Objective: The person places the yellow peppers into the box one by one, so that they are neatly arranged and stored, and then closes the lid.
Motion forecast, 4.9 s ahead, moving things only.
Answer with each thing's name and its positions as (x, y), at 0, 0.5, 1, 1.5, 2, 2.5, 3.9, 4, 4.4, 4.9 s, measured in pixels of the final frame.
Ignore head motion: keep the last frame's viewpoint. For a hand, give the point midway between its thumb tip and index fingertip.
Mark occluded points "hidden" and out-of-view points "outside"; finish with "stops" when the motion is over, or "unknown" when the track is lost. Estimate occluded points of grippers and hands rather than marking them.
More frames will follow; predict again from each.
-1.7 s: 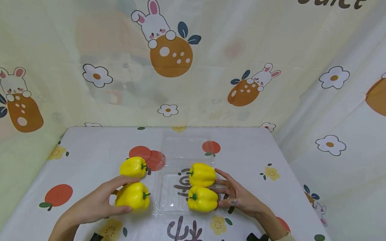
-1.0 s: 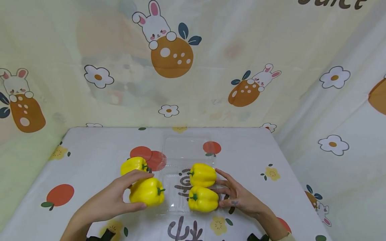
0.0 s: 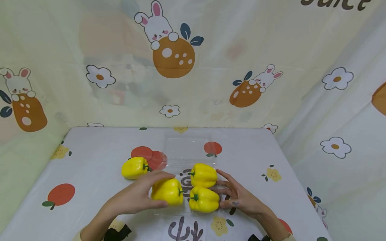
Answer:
yellow bell pepper: (168, 192) (174, 197) stops
left hand: (180, 188) (187, 193) (189, 194) (189, 196) (189, 197) (189, 196) (147, 160) stops

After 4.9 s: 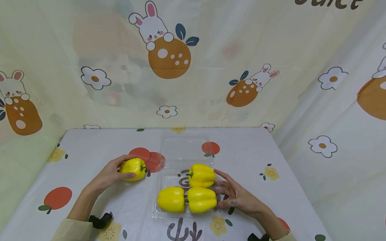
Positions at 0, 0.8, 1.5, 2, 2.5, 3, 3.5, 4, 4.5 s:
yellow bell pepper: (133, 169) (132, 169) (137, 168) (147, 170) (163, 177) (169, 177) (170, 173) (173, 174) (173, 175)
left hand: (145, 164) (144, 163) (148, 162) (159, 164) (176, 171) (182, 171) (182, 168) (185, 169) (187, 170)

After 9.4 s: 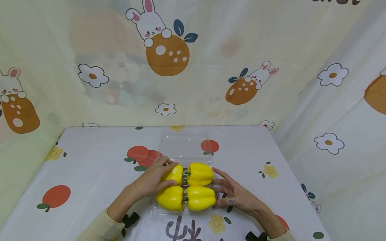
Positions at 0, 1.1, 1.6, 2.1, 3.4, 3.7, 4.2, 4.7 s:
left hand: (185, 171) (185, 171) (185, 171) (185, 172) (185, 171) (185, 172) (183, 177) (175, 180)

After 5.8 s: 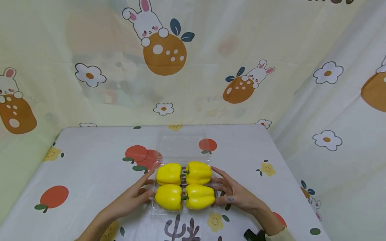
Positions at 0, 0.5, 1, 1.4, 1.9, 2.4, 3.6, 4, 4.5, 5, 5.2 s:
clear plastic clamshell box: (183, 177) (183, 177) (183, 177) (183, 177) (183, 177) (184, 176) (183, 169) (184, 172) (183, 180) (184, 184) (183, 185)
right hand: (218, 181) (218, 181) (218, 181) (221, 168) (219, 148) (215, 142) (217, 134) (222, 135) (227, 151) (224, 172) (223, 176)

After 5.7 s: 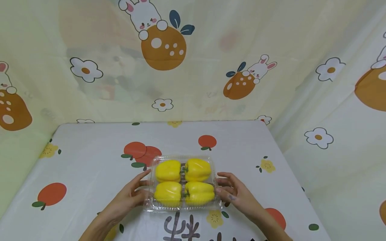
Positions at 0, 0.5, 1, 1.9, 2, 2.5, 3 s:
left hand: (158, 179) (158, 183) (161, 202) (158, 210) stops
right hand: (222, 179) (221, 180) (223, 185) (224, 206) stops

